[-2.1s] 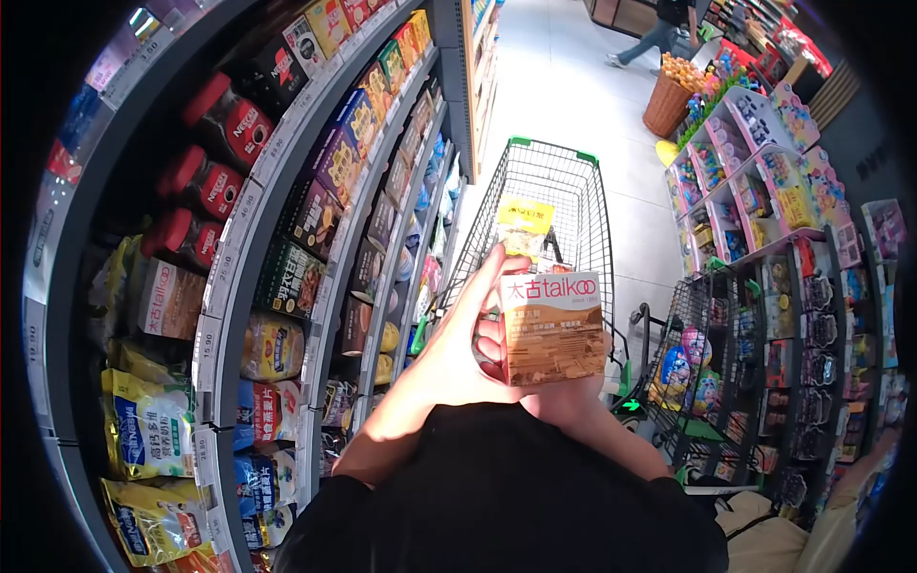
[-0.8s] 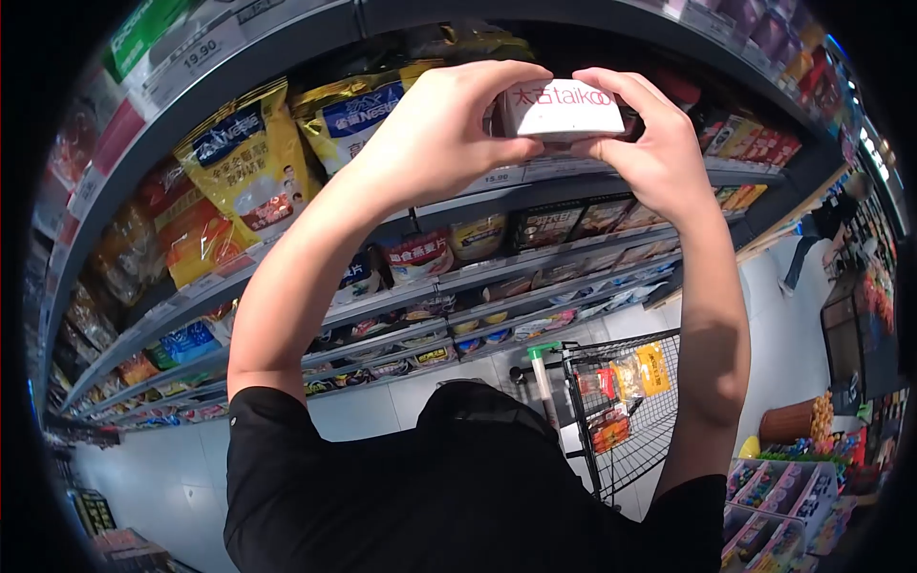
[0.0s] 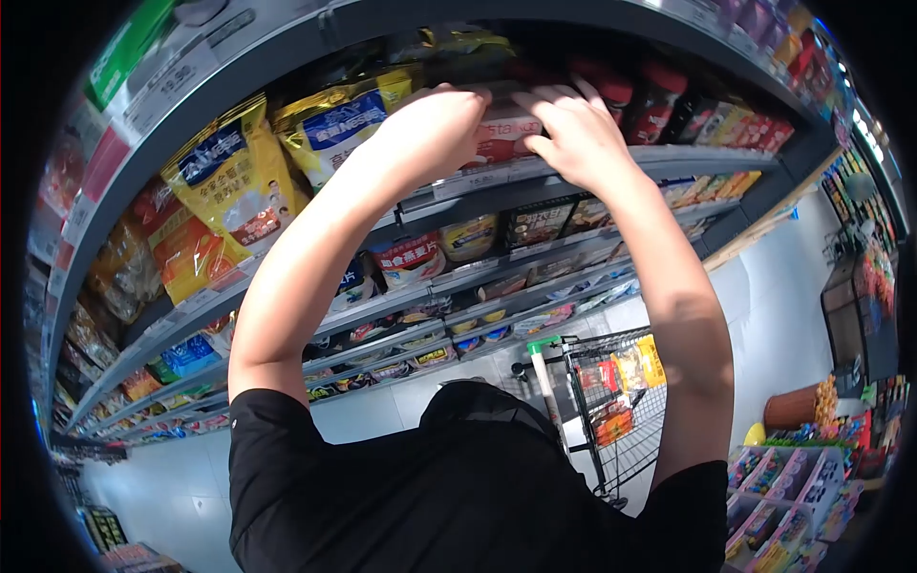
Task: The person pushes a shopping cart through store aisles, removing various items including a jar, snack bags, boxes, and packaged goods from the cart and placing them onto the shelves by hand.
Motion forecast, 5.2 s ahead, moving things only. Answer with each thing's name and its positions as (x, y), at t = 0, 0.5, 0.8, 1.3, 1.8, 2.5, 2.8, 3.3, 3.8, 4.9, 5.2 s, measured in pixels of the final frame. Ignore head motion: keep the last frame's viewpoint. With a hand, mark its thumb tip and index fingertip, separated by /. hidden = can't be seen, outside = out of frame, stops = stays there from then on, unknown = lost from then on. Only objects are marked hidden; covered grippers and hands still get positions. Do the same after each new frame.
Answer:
wire shopping cart with green trim: (613, 401) (613, 401) (628, 397) (623, 402) (573, 428) (458, 471) (406, 485) (327, 502) (275, 507) (202, 505) (190, 504)
left hand: (482, 132)/(479, 106) (578, 409)/(606, 392) (549, 418)/(543, 399) (543, 421)/(537, 408) (460, 442)/(460, 430) (320, 489)/(323, 476) (282, 490)/(283, 478) (220, 493)/(222, 482) (187, 494)/(189, 486) (144, 491)/(147, 487) (137, 489)/(139, 485)
right hand: (529, 134)/(520, 94) (608, 426)/(625, 414) (564, 500)/(571, 505) (563, 507)/(566, 509) (486, 531)/(491, 534) (355, 560)/(366, 563) (308, 561)/(318, 564) (246, 553)/(254, 557) (211, 549)/(218, 551) (163, 535)/(169, 538) (155, 531)/(161, 535)

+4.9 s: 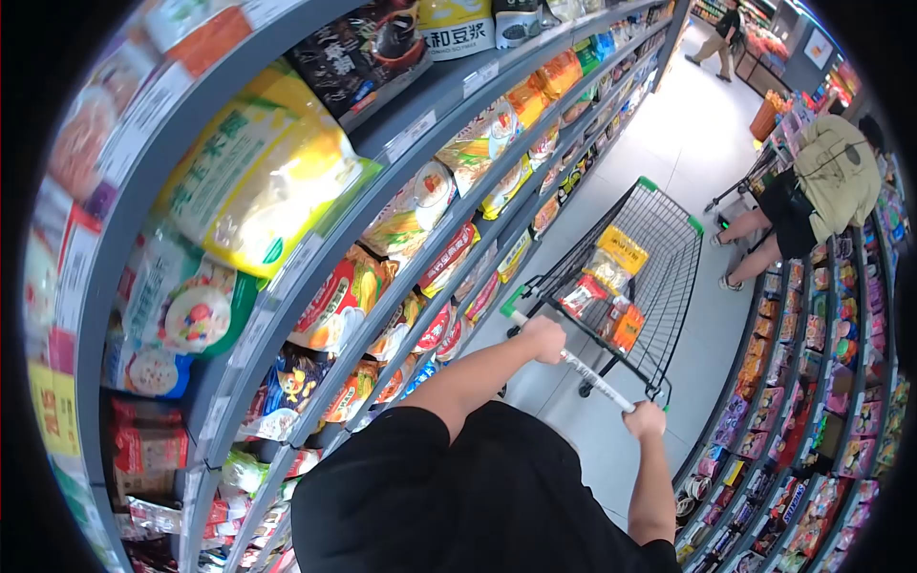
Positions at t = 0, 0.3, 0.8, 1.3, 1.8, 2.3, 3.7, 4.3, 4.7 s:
wire shopping cart with green trim: (619, 286) (606, 328) (552, 412) (500, 455) (484, 460) (516, 434) (488, 479) stops
red Taikoo bag of brown sugar: (583, 297) (583, 297) (583, 297) (583, 297) (583, 297) (494, 418) (503, 496) (441, 525) (493, 553)
left hand: (553, 356)/(547, 350) (519, 401)/(513, 393) (468, 471)/(464, 463) (425, 509)/(422, 500) (404, 525)/(403, 516) (416, 533)/(408, 527) (443, 552)/(460, 524) outside/(382, 554) outside
right hand: (628, 414)/(632, 413) (599, 456)/(604, 454) (550, 518)/(558, 513) (514, 545)/(525, 540) (466, 572)/(477, 567) (492, 429)/(497, 433) (475, 557)/(499, 537) outside outside

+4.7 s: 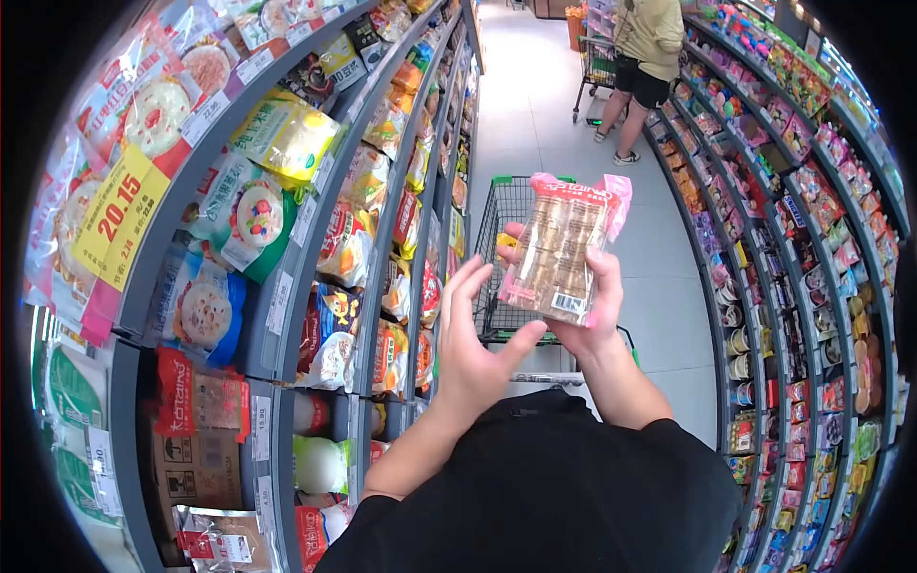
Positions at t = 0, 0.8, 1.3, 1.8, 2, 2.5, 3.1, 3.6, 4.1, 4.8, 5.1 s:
wire shopping cart with green trim: (509, 272) (509, 272) (509, 272) (509, 272) (509, 272) (509, 272) (538, 269) (544, 264) (553, 256) (563, 387) (563, 454)
red Taikoo bag of brown sugar: (563, 249) (629, 262) (489, 283) (193, 383) (196, 399) (210, 399) stops
left hand: (529, 313)/(490, 264) (612, 338)/(589, 284) (442, 363)/(474, 344) (220, 446)/(194, 441) (216, 441)/(207, 448) (231, 430)/(233, 444) (480, 367)/(465, 332) (513, 377)/(507, 376) (528, 352)/(524, 352) (505, 493)/(500, 487) (515, 553)/(512, 547)
right hand: (589, 241)/(532, 214) (713, 269)/(609, 224) (499, 302)/(469, 269) (204, 412)/(179, 374) (209, 416)/(192, 390) (220, 398)/(208, 363) (501, 358)/(494, 347) (619, 371)/(612, 366) (625, 350)/(626, 349) (637, 483)/(640, 478) (643, 530)/(647, 522)

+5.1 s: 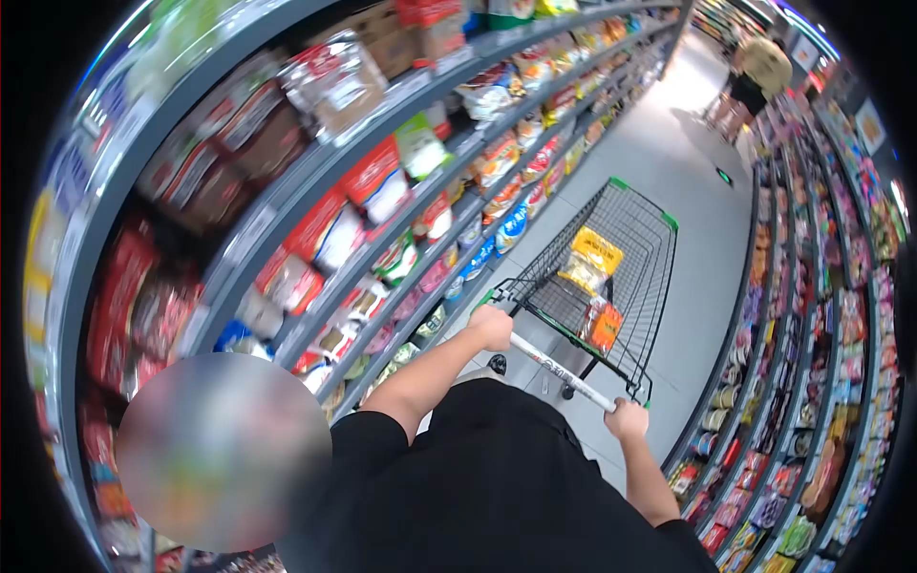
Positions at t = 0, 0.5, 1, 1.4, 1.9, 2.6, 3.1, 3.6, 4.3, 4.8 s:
wire shopping cart with green trim: (590, 284) (552, 370) (510, 424) (470, 480) (405, 535) outside outside (353, 568) (381, 542) (365, 552)
orange tea pack: (605, 327) (605, 327) (605, 327) (605, 327) (605, 327) (605, 327) (605, 327) (398, 563) (418, 535) (397, 531)
left hand: (499, 340)/(498, 336) (449, 421)/(450, 415) (400, 476)/(400, 471) (366, 498)/(365, 492) (324, 533)/(324, 527) (284, 568)/(284, 564) (272, 572)/(272, 565) (273, 567)/(272, 565) (283, 571)/(277, 570) (278, 565)/(275, 562)
right hand: (610, 412)/(615, 411) (560, 491)/(567, 487) (511, 542)/(518, 537) outside/(468, 569) outside outside outside (376, 562)/(396, 566) (398, 538)/(422, 545) (382, 534)/(412, 543)

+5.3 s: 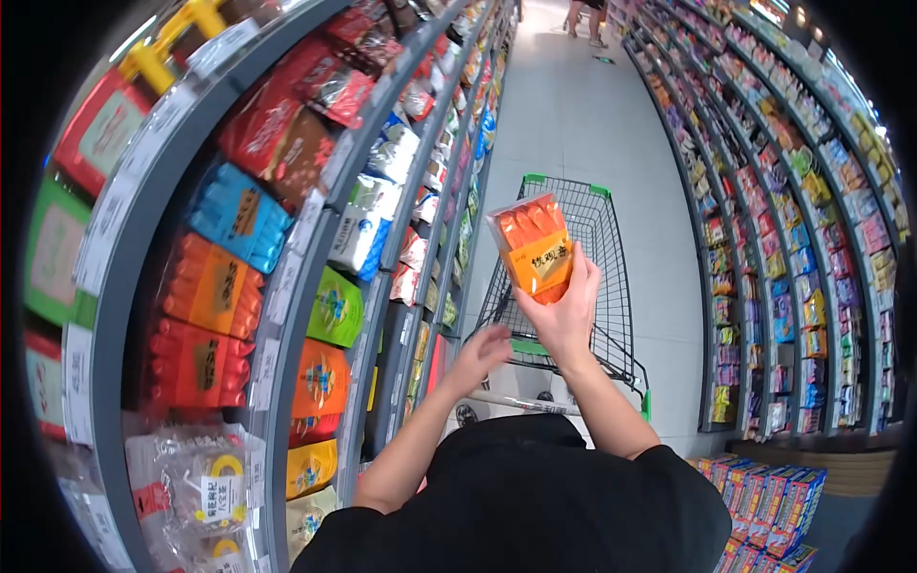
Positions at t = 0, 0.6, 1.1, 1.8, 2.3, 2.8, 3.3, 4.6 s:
orange tea pack: (536, 249) (475, 327) (470, 323) (398, 333) (369, 344) (370, 438) (377, 404) (318, 285)
left hand: (508, 351)/(506, 328) (462, 316)/(469, 274) (425, 328)/(459, 276) (399, 366)/(368, 313) (383, 395)/(320, 331) (287, 404)/(320, 347) (345, 416)/(325, 329) (301, 393)/(207, 366)
right hand: (522, 292)/(581, 242) (517, 339)/(516, 305) (531, 322)/(478, 311) (455, 339)/(440, 298) (431, 365)/(406, 286) (445, 410)/(449, 424) (438, 393)/(430, 417) (346, 288)/(332, 190)

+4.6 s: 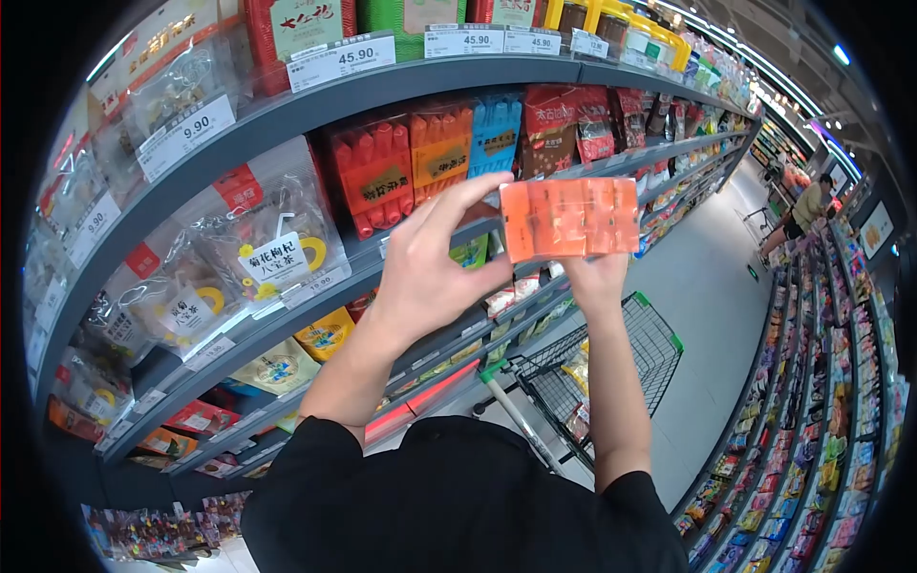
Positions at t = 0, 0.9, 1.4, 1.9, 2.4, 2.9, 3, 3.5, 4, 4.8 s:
wire shopping cart with green trim: (595, 380) (595, 380) (595, 380) (609, 387) (630, 384) (637, 371) (640, 369) (653, 344) (680, 300) (701, 277)
orange tea pack: (569, 219) (458, 153) (456, 161) (456, 161) (456, 161) (456, 161) (456, 161) (456, 161) (456, 161) hidden
brown sugar pouch with white top: (580, 421) (580, 421) (580, 421) (580, 421) (580, 421) (580, 421) (580, 421) (580, 421) (580, 421) (693, 308)
left hand: (507, 254)/(503, 174) (442, 172)/(428, 157) (456, 205)/(432, 168) (520, 409)/(510, 407) (544, 391)/(528, 393) (560, 384)/(541, 384) (563, 382)/(543, 381) (585, 356)/(565, 354) (627, 309)/(611, 310) (663, 282)/(659, 282)
right hand: (552, 241)/(595, 188) (472, 169)/(485, 136) (496, 244)/(530, 204) (593, 475)/(593, 477) (601, 463)/(595, 480) (599, 464)/(605, 467) (604, 459)/(610, 463) (621, 432)/(626, 436) (663, 375)/(665, 384) (691, 311)/(689, 321)

